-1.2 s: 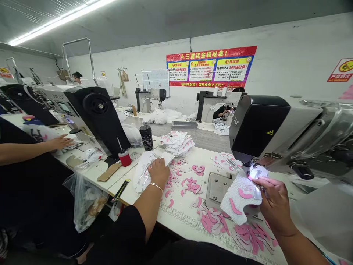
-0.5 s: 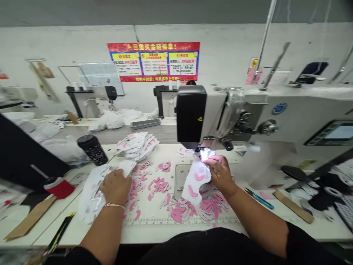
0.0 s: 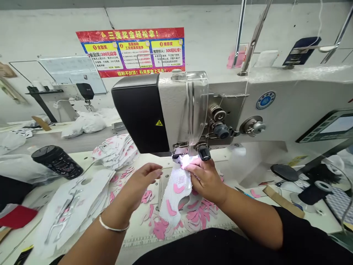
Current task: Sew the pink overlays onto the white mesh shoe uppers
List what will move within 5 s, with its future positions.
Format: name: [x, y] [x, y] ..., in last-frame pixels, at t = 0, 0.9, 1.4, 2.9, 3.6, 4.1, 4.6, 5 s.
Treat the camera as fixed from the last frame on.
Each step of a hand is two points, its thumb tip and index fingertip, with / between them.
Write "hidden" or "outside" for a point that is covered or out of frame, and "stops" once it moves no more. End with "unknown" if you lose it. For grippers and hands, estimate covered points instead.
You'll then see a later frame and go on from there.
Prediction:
white mesh shoe upper with pink overlays: [179, 185] [180, 188] [177, 183] [183, 181] stops
left hand: [161, 169]/[162, 169] [185, 166]/[185, 165] [183, 166]/[180, 166] [181, 179]/[180, 168] [174, 173]/[177, 166] [172, 172]/[176, 166] [171, 171]/[176, 166] [174, 178]/[177, 171]

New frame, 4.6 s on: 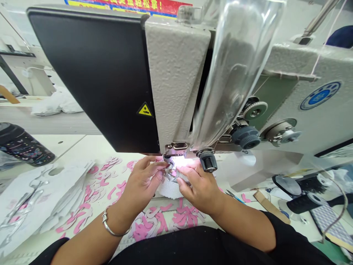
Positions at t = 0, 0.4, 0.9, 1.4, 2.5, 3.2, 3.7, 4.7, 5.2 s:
white mesh shoe upper with pink overlays: [171, 180] [172, 182] [173, 183] [173, 193] [178, 195] [176, 197] [173, 194] [168, 180] [167, 178]
small curved pink overlay: hidden hidden hidden hidden [183, 172] [180, 175] [176, 173] [173, 165] [173, 165]
left hand: [160, 171]/[167, 166] [163, 180]/[167, 171] [168, 180]/[159, 188] [172, 181]/[166, 186] [174, 181]/[173, 183] [174, 180]/[172, 183] [174, 172]/[169, 181] [174, 165]/[173, 167] [173, 165]/[171, 169]
right hand: [180, 180]/[177, 171] [183, 176]/[177, 166] [213, 160]/[213, 163] [210, 173]/[212, 169] [184, 171]/[184, 168] [183, 172]/[186, 175] [182, 172]/[182, 169] [186, 175]/[176, 170] [185, 175]/[177, 172]

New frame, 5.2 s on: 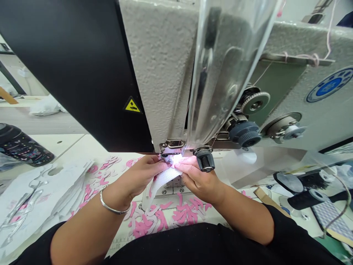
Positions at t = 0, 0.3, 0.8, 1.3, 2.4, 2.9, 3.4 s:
white mesh shoe upper with pink overlays: [165, 177] [166, 177] [169, 172] [177, 166] stops
left hand: [171, 164]/[169, 168] [171, 165]/[171, 166] [166, 164]/[164, 157] [171, 176]/[175, 170] [167, 174]/[174, 170] [166, 174]/[173, 169] [165, 173]/[171, 169]
right hand: [183, 173]/[175, 171] [184, 173]/[175, 171] [184, 173]/[176, 170] [188, 170]/[184, 162] [187, 172]/[180, 169] [188, 173]/[178, 170] [184, 177]/[179, 174]

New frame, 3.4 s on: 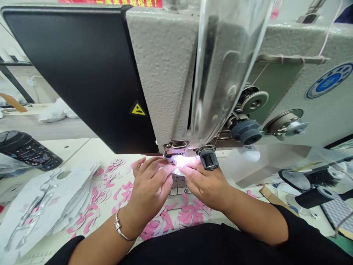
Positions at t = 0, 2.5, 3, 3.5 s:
white mesh shoe upper with pink overlays: [178, 167] [164, 149] stops
white mesh shoe upper with silver trim: [36, 208] [34, 199] [31, 204] outside
left hand: [169, 173]/[175, 169] [59, 205]/[45, 198] [59, 207]/[52, 201] [9, 214]/[8, 202]

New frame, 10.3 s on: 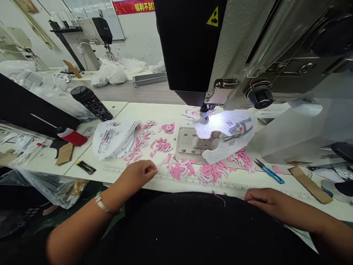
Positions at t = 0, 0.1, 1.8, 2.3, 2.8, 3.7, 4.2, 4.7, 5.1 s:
white mesh shoe upper with silver trim: [229, 131] [229, 131] [204, 133] stops
left hand: [156, 173]/[153, 176] [162, 165]/[160, 166] [202, 124]/[196, 126] [204, 126]/[198, 129] [204, 127]/[198, 128] [206, 128]/[198, 131] [208, 126]/[203, 126] [210, 124]/[204, 117] [209, 126]/[204, 120]
right hand: [243, 199]/[247, 207] [236, 193]/[238, 199] [211, 137]/[208, 131] [211, 136]/[209, 135] [213, 138]/[206, 132] [214, 139]/[207, 137] [215, 137]/[208, 136] [214, 133]/[214, 129] [214, 134]/[213, 132]

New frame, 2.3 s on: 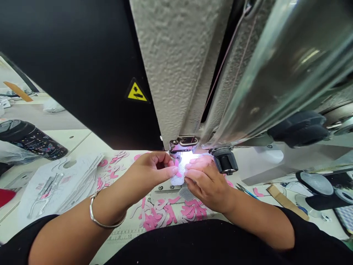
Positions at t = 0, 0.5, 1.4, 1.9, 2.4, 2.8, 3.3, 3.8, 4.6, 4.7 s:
left hand: [178, 169]/[173, 171] [178, 169]/[173, 170] [180, 172]/[172, 175] [183, 170]/[177, 168] [184, 167]/[177, 156] [183, 170]/[177, 160] [182, 171]/[177, 162] stops
right hand: [188, 178]/[185, 179] [190, 180]/[181, 177] [192, 182]/[183, 183] [192, 180]/[183, 183] [191, 174]/[189, 173] [191, 175]/[189, 177] [191, 177]/[188, 178] [191, 177]/[189, 176] [193, 180]/[186, 181] [193, 180]/[186, 181]

